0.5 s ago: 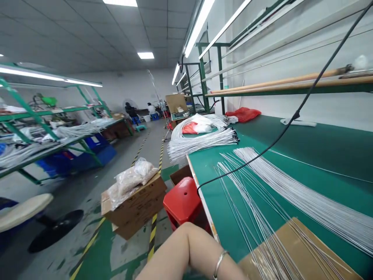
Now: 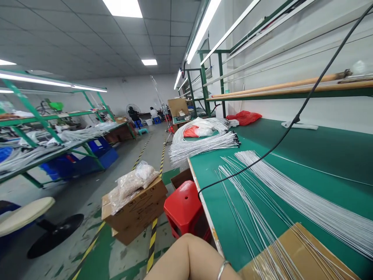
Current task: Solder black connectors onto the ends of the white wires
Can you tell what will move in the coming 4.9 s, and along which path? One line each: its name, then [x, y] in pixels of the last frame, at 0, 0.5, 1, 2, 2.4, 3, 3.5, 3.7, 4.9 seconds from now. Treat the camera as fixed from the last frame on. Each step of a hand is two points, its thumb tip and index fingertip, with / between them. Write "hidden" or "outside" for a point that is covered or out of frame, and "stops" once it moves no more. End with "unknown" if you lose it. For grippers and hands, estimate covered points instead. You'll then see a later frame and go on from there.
white wire: hidden [277, 224] [302, 243] [308, 248] [308, 249] [314, 253] [319, 255] [319, 255] [330, 266]

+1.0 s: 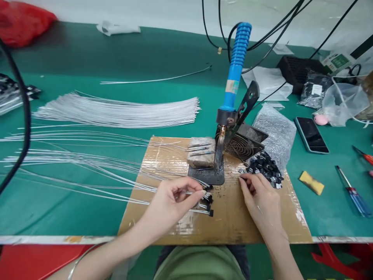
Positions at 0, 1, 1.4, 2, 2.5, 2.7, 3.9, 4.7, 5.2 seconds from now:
thin silver solder wire: [265, 219] [264, 219] [258, 218] [269, 208] [261, 210] [251, 206] [242, 208] [239, 209] [238, 203]
white wire: [111, 166] [117, 164] [118, 164] [121, 163] [124, 161] [125, 161] [130, 162] [131, 159] [135, 156]
small black connector: hidden hidden hidden [245, 180] [235, 181] [224, 184] [214, 187] [214, 181] [214, 174]
small grey holder piece: hidden hidden hidden [204, 188] [205, 185] [206, 184] [210, 186] [210, 178] [211, 171]
left hand: [205, 190]/[202, 198] [205, 191]/[202, 198] [204, 188]/[202, 197] [205, 187]/[203, 193] [206, 184]/[205, 190] [206, 184]/[204, 190] [213, 186]/[209, 192] [210, 179]/[208, 184] [210, 171]/[210, 176]
right hand: [241, 178]/[240, 178] [244, 181]/[242, 183] [241, 181]/[240, 184] [247, 183]/[244, 182] [238, 184]/[233, 182] [228, 185]/[224, 183] [222, 188]/[213, 180] [230, 191]/[229, 202] [227, 184]/[228, 193]

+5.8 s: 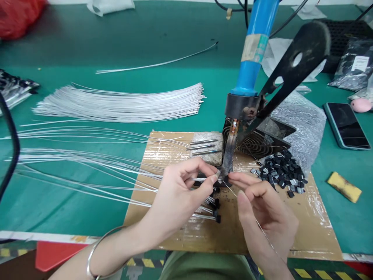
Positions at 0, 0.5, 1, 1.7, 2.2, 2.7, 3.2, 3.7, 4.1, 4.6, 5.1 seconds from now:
thin silver solder wire: [255, 220] [255, 221] [255, 222] [254, 225] [253, 227] [253, 228] [251, 227] [250, 228] [246, 229] [242, 230] [243, 229]
white wire: [118, 163] [115, 163] [115, 163] [114, 163] [112, 164] [112, 164] stops
right hand: [241, 192]/[241, 207] [238, 193]/[240, 207] [237, 195]/[240, 207] [236, 196]/[238, 207] [234, 196]/[237, 207] [234, 195]/[237, 205] [232, 197]/[235, 204] [233, 195]/[234, 204] [232, 194]/[233, 204] [230, 193]/[229, 201] [231, 192]/[231, 200]

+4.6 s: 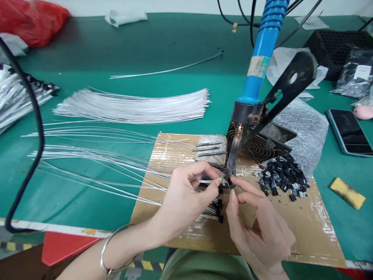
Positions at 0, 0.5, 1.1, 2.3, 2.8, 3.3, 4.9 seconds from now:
white wire: [127, 161] [127, 161] [126, 161] [126, 161] [129, 163] [127, 165] [120, 167]
small black connector: [228, 181] [228, 181] [228, 181] [227, 183] [221, 187] [221, 193] [221, 191]
small grey holder piece: [223, 178] [222, 178] [222, 178] [220, 180] [213, 183] [212, 190] [175, 180]
left hand: [221, 181]/[222, 184] [221, 181]/[223, 185] [221, 181]/[223, 186] [221, 182]/[220, 187] [214, 184]/[212, 191] [213, 191]/[212, 199] [166, 186]/[178, 186]
right hand: [233, 192]/[233, 199] [234, 191]/[234, 199] [234, 192]/[234, 199] [235, 194]/[237, 199] [316, 197]/[273, 183] [309, 194]/[273, 185] [287, 203]/[263, 196]

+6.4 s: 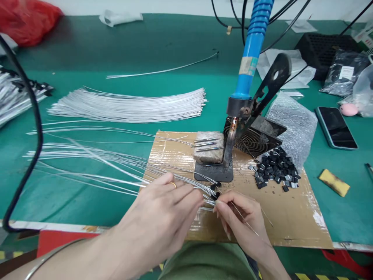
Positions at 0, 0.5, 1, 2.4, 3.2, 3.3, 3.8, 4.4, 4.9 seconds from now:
thin silver solder wire: [244, 219] [280, 210] [284, 199] [272, 211] [261, 211] [260, 211] [260, 212] [258, 213] [257, 215]
white wire: [137, 177] [125, 170] [126, 169] [131, 164] [131, 163] [132, 163] [134, 163] stops
small black connector: hidden hidden [251, 166] [240, 187] [227, 189] [226, 189] [224, 190] [223, 190] [226, 187]
small grey holder piece: [200, 196] [211, 200] [214, 200] [216, 195] [217, 186] [218, 186] stops
left hand: [197, 198]/[193, 217] [210, 197]/[208, 208] [215, 198]/[213, 208] [218, 194]/[214, 203] [215, 186]/[217, 194] [217, 187]/[217, 195] [220, 188]/[219, 198] [220, 187]/[218, 197] [221, 186]/[218, 194]
right hand: [216, 200]/[217, 217] [247, 175]/[243, 175] [254, 167]/[255, 168] [242, 184]/[237, 184] [230, 185]/[224, 184] [230, 185]/[223, 184] [229, 186]/[222, 185] [228, 186]/[221, 186] [238, 185]/[226, 175]

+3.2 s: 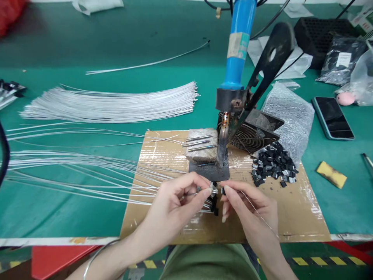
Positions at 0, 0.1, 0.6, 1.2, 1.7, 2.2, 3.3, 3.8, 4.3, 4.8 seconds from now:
thin silver solder wire: [259, 214] [258, 214] [258, 214] [256, 215] [255, 218] [253, 215] [253, 211] [253, 211] [251, 210] [250, 212]
small black connector: [223, 191] [221, 190] [219, 192] [219, 192] [222, 189] [221, 184] [220, 172] stops
small grey holder piece: [212, 188] [213, 188] [214, 189] [214, 188] [215, 186] [213, 181] [213, 169] stops
left hand: [210, 188]/[212, 196] [212, 189]/[212, 197] [214, 190]/[214, 201] [215, 190]/[213, 201] [216, 188]/[213, 197] [216, 183]/[213, 192] [213, 171]/[214, 178] stops
right hand: [226, 187]/[219, 185] [225, 186]/[218, 186] [224, 188]/[217, 186] [224, 188]/[217, 187] [234, 186]/[221, 175] [239, 192]/[240, 204] [234, 185]/[237, 196] stops

